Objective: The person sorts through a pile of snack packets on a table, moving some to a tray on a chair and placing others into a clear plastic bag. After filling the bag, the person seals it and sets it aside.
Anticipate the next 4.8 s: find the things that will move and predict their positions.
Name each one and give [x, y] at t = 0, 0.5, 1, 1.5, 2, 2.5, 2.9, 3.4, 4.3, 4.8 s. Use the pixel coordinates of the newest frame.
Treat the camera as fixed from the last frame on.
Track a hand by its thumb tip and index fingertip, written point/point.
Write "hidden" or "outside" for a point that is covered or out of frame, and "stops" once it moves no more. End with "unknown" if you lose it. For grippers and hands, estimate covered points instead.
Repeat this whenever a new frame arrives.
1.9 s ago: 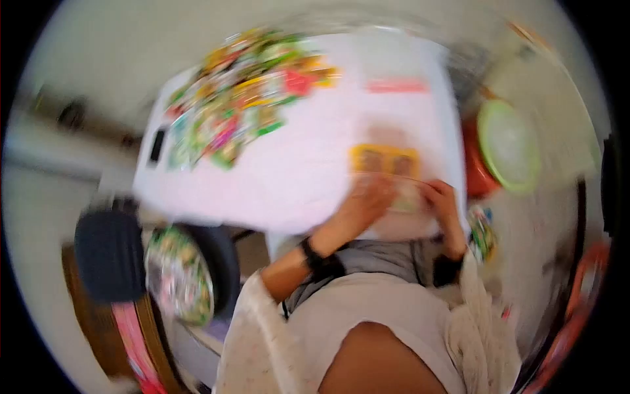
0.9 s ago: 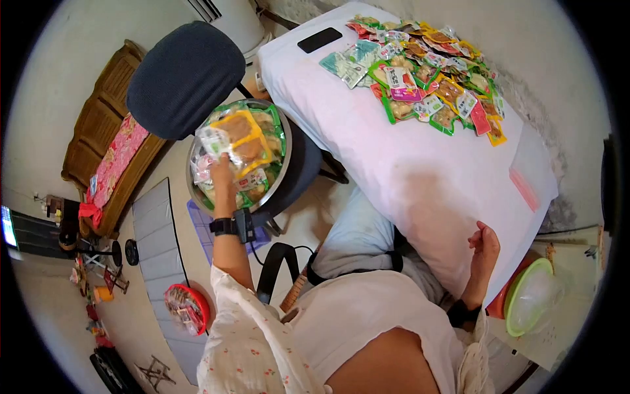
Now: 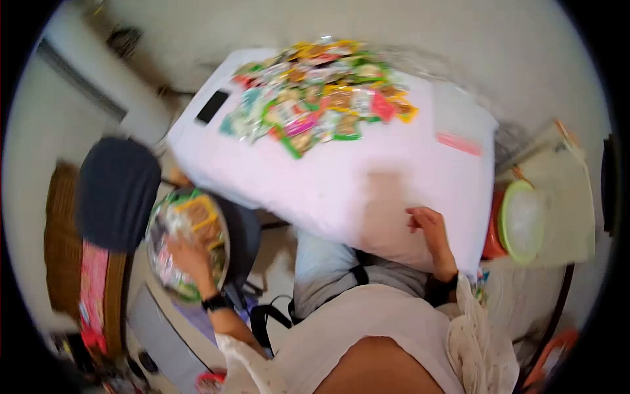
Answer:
yellow chicken wing snack packet: [404, 110] [404, 110] [404, 110] [404, 110] [414, 96] [407, 136] stops
yellow snack packet: [387, 89] [387, 89] [387, 89] [387, 89] [387, 89] [387, 89] [390, 88] [405, 119] [378, 146] [378, 146]
yellow snack packet: [348, 99] [348, 99] [348, 99] [348, 99] [348, 99] [348, 99] [348, 99] [348, 99] [367, 104] [387, 179]
left hand: [196, 236]/[179, 226] [337, 178]/[339, 163] [365, 166]/[367, 159] [365, 164]/[366, 158] [364, 165]/[366, 158] [365, 160]/[361, 144] [366, 161]/[363, 146] [363, 159]/[358, 144] [355, 156]/[350, 142] [350, 154]/[346, 142]
right hand: [417, 209]/[407, 211] [423, 200]/[423, 203] [421, 146]/[424, 144] [376, 121]/[377, 111] [402, 119]/[403, 110] [406, 119]/[403, 116] [401, 108]/[396, 97] [417, 108]/[412, 106] [380, 99]/[380, 97] [405, 161]/[408, 148]

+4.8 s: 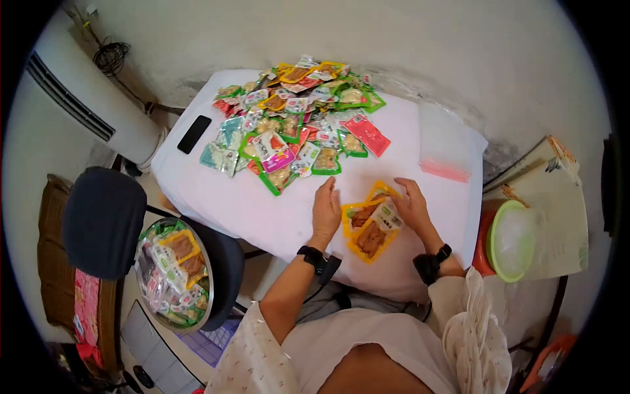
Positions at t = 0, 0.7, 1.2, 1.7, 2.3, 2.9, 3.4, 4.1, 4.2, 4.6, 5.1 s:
yellow snack packet: [282, 103] [282, 103] [275, 103] [363, 190] stops
clear zip bag with red seal: [445, 144] [445, 144] [445, 144] [445, 144] [445, 144] [445, 144] [445, 144] [443, 145] [444, 145] [429, 161] [411, 189]
red snack packet: [366, 134] [366, 134] [366, 134] [366, 134] [376, 135] [347, 126] stops
left hand: [335, 190]/[331, 177] [282, 136]/[291, 139] [265, 101]/[269, 99] [342, 210]/[343, 194] [374, 154]/[390, 143] [340, 148]/[349, 134] [345, 158]/[348, 135] [374, 233]/[381, 211] [373, 231]/[380, 210] [412, 210]/[411, 194] [425, 199]/[423, 198]
right hand: [392, 195]/[396, 180] [366, 227]/[367, 202] [368, 223]/[372, 199] [384, 206]/[393, 185] [388, 203]/[399, 184] [386, 203]/[395, 185] [397, 199]/[408, 183] [460, 161]/[459, 162] [462, 159]/[462, 160] [443, 183]/[442, 183] [437, 206]/[432, 200]

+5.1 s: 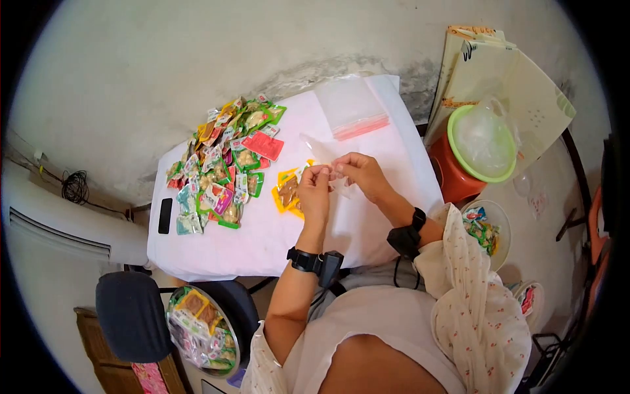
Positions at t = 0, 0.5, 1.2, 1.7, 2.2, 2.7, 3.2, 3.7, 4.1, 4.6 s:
yellow snack packet: [312, 200] [312, 200] [312, 200] [312, 200] [302, 171] [309, 168] stops
yellow snack packet: [290, 189] [290, 189] [290, 189] [290, 189] [299, 155] [298, 147] [348, 247] [331, 225] [321, 225] [321, 225]
clear zip bag with red seal: [323, 163] [339, 146] [337, 168] [237, 204] [286, 201] [297, 210] [309, 213] [312, 222] [306, 219] [306, 219]
left hand: [326, 165]/[326, 165] [342, 192]/[348, 183] [305, 182]/[306, 168] [242, 242]/[234, 228] [281, 242]/[276, 225] [296, 240]/[289, 226] [307, 235]/[300, 222] [306, 252]/[304, 237] [300, 260]/[296, 245] [335, 260]/[329, 244]
right hand: [339, 163]/[335, 162] [377, 198]/[394, 172] [361, 154]/[353, 139] [318, 215]/[296, 195] [305, 173]/[298, 157] [313, 147]/[312, 143] [363, 234]/[355, 234] [352, 232]/[344, 226] [349, 232]/[345, 216] [347, 232]/[345, 229]

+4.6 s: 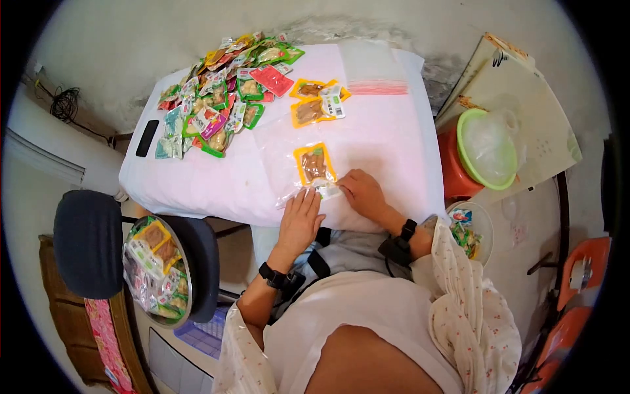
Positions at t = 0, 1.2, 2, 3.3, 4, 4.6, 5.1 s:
yellow snack packet: [317, 110] [317, 110] [317, 110] [317, 110] [317, 111] [354, 167] [327, 207]
yellow snack packet: [316, 169] [301, 154] [292, 163] [284, 134] [284, 139] stops
clear zip bag with red seal: [299, 163] [287, 161] [280, 165] [276, 155] [285, 162] [284, 165] [281, 168]
left hand: [322, 214]/[319, 194] [314, 186]/[303, 167] [312, 204]/[300, 184] [298, 172]/[289, 152] [316, 184]/[296, 165] [293, 209]/[281, 193] [291, 203]/[287, 199]
right hand: [342, 186]/[341, 182] [327, 179]/[324, 178] [316, 181]/[304, 173] [312, 180]/[304, 170] [323, 117]/[327, 95] [366, 167]/[361, 158] [339, 204]/[333, 198]

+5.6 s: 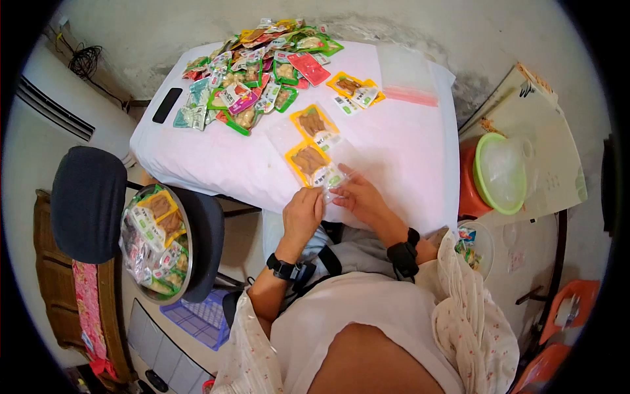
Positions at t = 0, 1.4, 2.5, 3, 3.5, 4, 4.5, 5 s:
yellow snack packet: [355, 90] [355, 90] [355, 90] [352, 86] [367, 105] [368, 200] [321, 155] [321, 136]
yellow snack packet: [314, 165] [289, 143] stops
left hand: [320, 194]/[319, 191] [318, 193]/[318, 189] [332, 193]/[333, 177] [326, 192]/[329, 182] [324, 185]/[326, 176] stops
right hand: [340, 182]/[337, 167] [322, 152]/[310, 148] [383, 140]/[385, 136] [359, 104]/[360, 87] [385, 103]/[382, 98] [382, 187]/[377, 189] [337, 168]/[332, 156] [331, 150]/[338, 136]

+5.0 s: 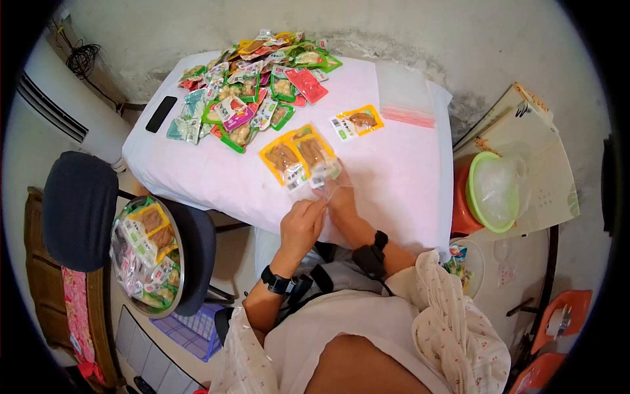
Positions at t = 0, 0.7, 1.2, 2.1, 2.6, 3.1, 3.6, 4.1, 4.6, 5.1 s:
yellow chicken wing snack packet: [357, 122] [357, 122] [357, 122] [362, 136] [358, 144] [356, 145] [357, 139] [398, 202] [331, 186] [304, 177]
clear zip bag with red seal: [306, 164] [308, 166] [312, 171] [315, 170] [316, 173] [311, 173] [314, 169] [315, 169] [313, 169] [310, 166]
left hand: [322, 206]/[324, 200] [321, 204]/[322, 195] [321, 210]/[322, 199] [319, 213]/[322, 205] [319, 214]/[322, 207] [319, 209]/[308, 187] [329, 197]/[319, 174] [322, 203]/[320, 201] stops
right hand: [326, 172]/[334, 157] [329, 186]/[326, 169] [376, 177]/[368, 181] [367, 148]/[363, 143] [358, 156]/[372, 148] [355, 161]/[369, 137] [362, 160]/[354, 140] [410, 203]/[403, 192] [341, 195]/[336, 181] [330, 179]/[328, 174]

